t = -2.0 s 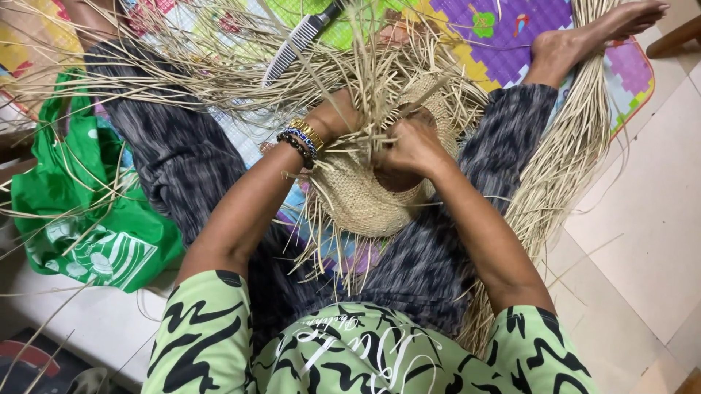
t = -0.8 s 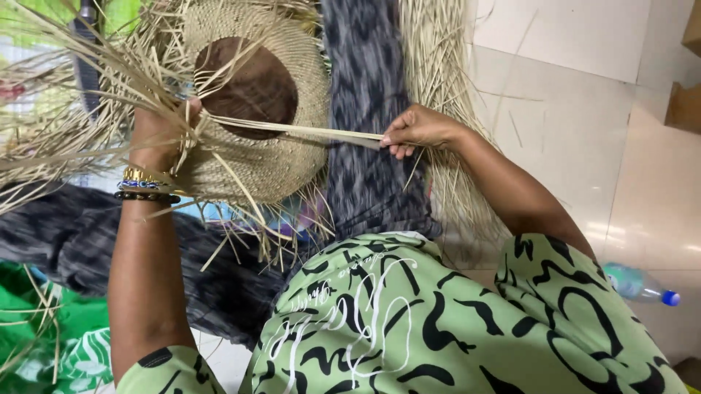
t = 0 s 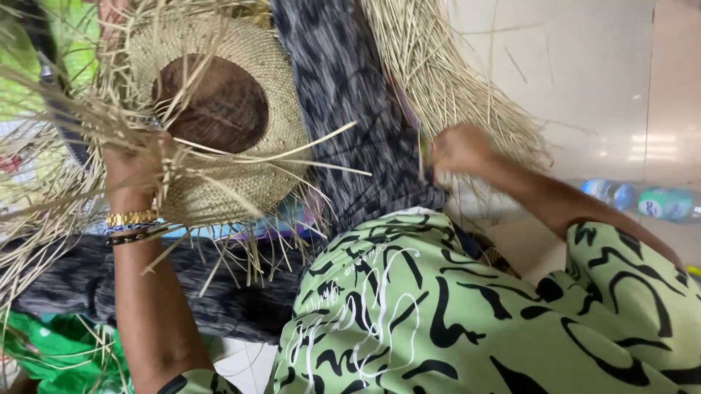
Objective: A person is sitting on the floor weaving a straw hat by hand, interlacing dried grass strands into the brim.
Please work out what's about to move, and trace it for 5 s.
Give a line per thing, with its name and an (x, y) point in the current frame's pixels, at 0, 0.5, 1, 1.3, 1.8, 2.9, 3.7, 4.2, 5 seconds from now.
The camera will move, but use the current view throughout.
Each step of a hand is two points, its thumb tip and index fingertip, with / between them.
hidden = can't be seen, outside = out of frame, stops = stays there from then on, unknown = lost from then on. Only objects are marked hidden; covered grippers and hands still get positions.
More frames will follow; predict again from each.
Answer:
partly woven straw hat on a wooden form: (208, 115) (215, 108) (212, 117) (201, 131) (197, 144) (175, 159) (181, 128) (181, 128) (176, 140)
single dried grass strand: hidden (486, 99) (351, 39) (156, 140) (197, 246) (146, 233) (150, 134) (150, 112) (148, 206)
left hand: (165, 136)/(155, 134) (167, 127)/(142, 129) (145, 133)/(151, 154) (156, 148)/(144, 147) (125, 158)/(149, 166) (140, 238)/(139, 242) (136, 253)/(150, 253) (139, 250)/(155, 253) (149, 230)/(162, 214)
right hand: (430, 162)/(438, 154) (496, 112)/(487, 101) (357, 38)/(344, 29) (140, 119)/(138, 123) (202, 248)/(205, 244) (153, 225)/(147, 227) outside outside (156, 184)/(143, 191)

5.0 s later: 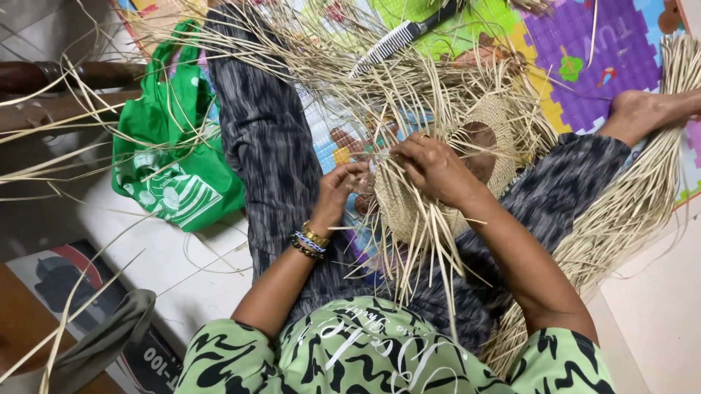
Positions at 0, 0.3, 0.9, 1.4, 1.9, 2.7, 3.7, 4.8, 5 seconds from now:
partly woven straw hat on a wooden form: (449, 164) (451, 169) (449, 165) (441, 167) (436, 170) (457, 172) (452, 172) (458, 170) (463, 169)
left hand: (359, 170)/(366, 164) (301, 172)/(348, 171) (366, 153)/(373, 160) (385, 173)/(380, 166) (358, 162)/(359, 165) (378, 177)/(370, 179) (376, 172)/(373, 178) (377, 167)/(377, 169) (382, 169)/(380, 170)
right hand: (405, 163)/(394, 154) (406, 151)/(397, 145) (393, 191)/(390, 186) (389, 170)/(385, 165) (384, 172)/(382, 167) (389, 171)/(385, 166) (541, 112)/(557, 93) (430, 174)/(440, 173) (427, 167)/(426, 154)

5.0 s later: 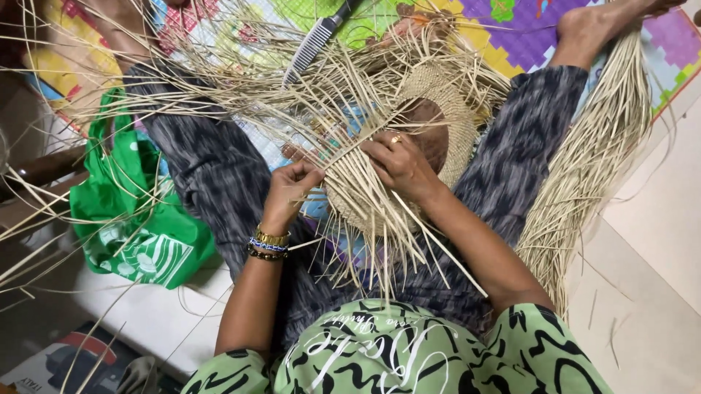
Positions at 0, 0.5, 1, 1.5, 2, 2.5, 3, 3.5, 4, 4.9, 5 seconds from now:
partly woven straw hat on a wooden form: (403, 149) (407, 143) (406, 148) (409, 152) (395, 150) (399, 147) (391, 145) (389, 144) (391, 146) (390, 152) (392, 151)
left hand: (324, 172)/(323, 175) (327, 167)/(325, 166) (326, 171)/(326, 176) (326, 173)/(326, 174) (322, 172)/(320, 175) (322, 173)/(325, 173) (317, 169)/(322, 163) (315, 161)/(321, 168) (320, 162)/(323, 169) (329, 167)/(333, 168) (322, 168)/(324, 165)
right hand: (370, 157)/(365, 145) (394, 123)/(382, 124) (452, 79)/(455, 98) (501, 53)/(497, 69) (375, 144)/(363, 133) (334, 168)/(333, 157) (332, 169)/(327, 167) (335, 168)/(322, 164) (327, 164)/(332, 162) (336, 159)/(335, 154) (334, 157)/(341, 167)

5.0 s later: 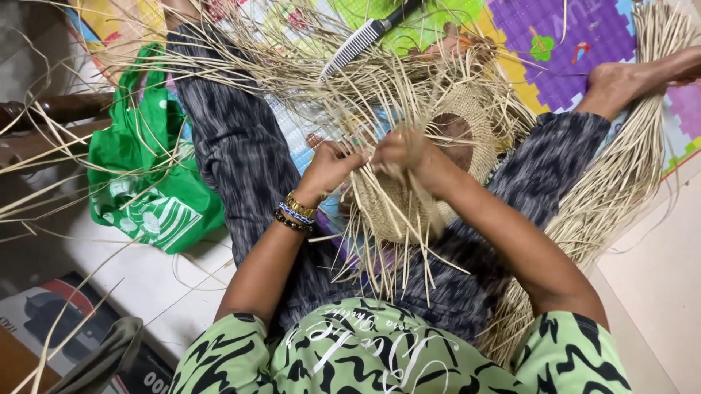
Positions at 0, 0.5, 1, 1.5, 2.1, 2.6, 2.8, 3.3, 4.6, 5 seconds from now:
left hand: (356, 164)/(357, 162) (364, 150)/(364, 149) (372, 153)/(360, 143) (372, 149)/(369, 148) (378, 143)/(369, 143) (388, 141)/(379, 139) (392, 139)/(376, 133) (393, 130)/(383, 128) (394, 125)/(376, 125) (374, 156)/(367, 145)
right hand: (374, 154)/(376, 167) (388, 142)/(381, 150) (386, 160)/(382, 152) (389, 144)/(390, 138) (395, 155)/(390, 144) (398, 139)/(398, 136) (400, 152)/(396, 141) (400, 156)/(400, 146) (397, 222)/(397, 221) (367, 189)/(345, 173)

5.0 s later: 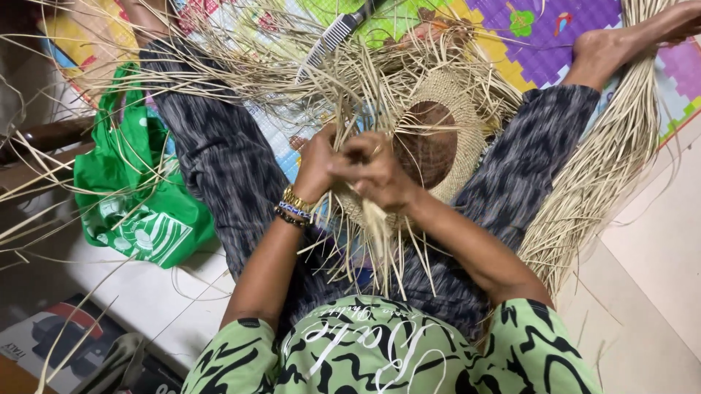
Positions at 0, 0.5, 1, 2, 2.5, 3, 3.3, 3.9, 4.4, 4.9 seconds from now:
partly woven straw hat on a wooden form: (411, 151) (410, 147) (414, 149) (412, 148) (409, 150) (415, 160) (421, 153) (421, 159) (418, 154) (424, 163)
left hand: (356, 151)/(349, 142) (351, 142)/(345, 146) (373, 136)/(349, 134) (374, 132)/(352, 141) (376, 134)/(349, 129) (382, 145)/(369, 138) (372, 143)/(354, 143) (365, 145)/(352, 149) (310, 121)/(341, 119) (387, 141)/(389, 140)
right hand: (351, 185)/(329, 171) (339, 235)/(322, 203) (375, 131)/(369, 116) (351, 170)/(361, 157) (375, 231)/(370, 220) (435, 148)/(435, 132) (331, 188)/(388, 106) (369, 179)/(408, 138) (412, 190)/(441, 153) (404, 155)/(451, 130)

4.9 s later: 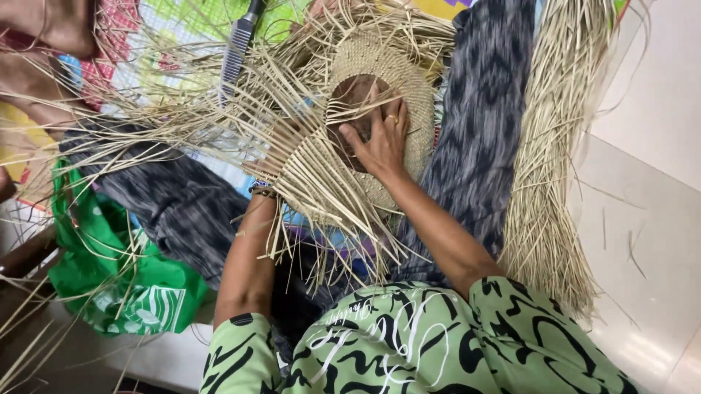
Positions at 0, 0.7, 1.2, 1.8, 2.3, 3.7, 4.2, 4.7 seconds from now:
partly woven straw hat on a wooden form: (361, 129) (369, 127) (362, 129) (383, 95) (374, 90) (358, 90) (335, 103) (330, 107)
left hand: (315, 124)/(320, 122) (290, 140)/(295, 141) (263, 163)/(285, 174) (312, 112)/(301, 122) (304, 112)/(295, 114) (306, 97)/(301, 95) (236, 99)/(235, 117) (249, 109)/(254, 119)
right hand: (341, 129)/(375, 86) (333, 131)/(379, 77) (352, 115)/(348, 115) (312, 161)/(337, 102) (418, 225)/(408, 215) (573, 227)/(569, 230) unknown

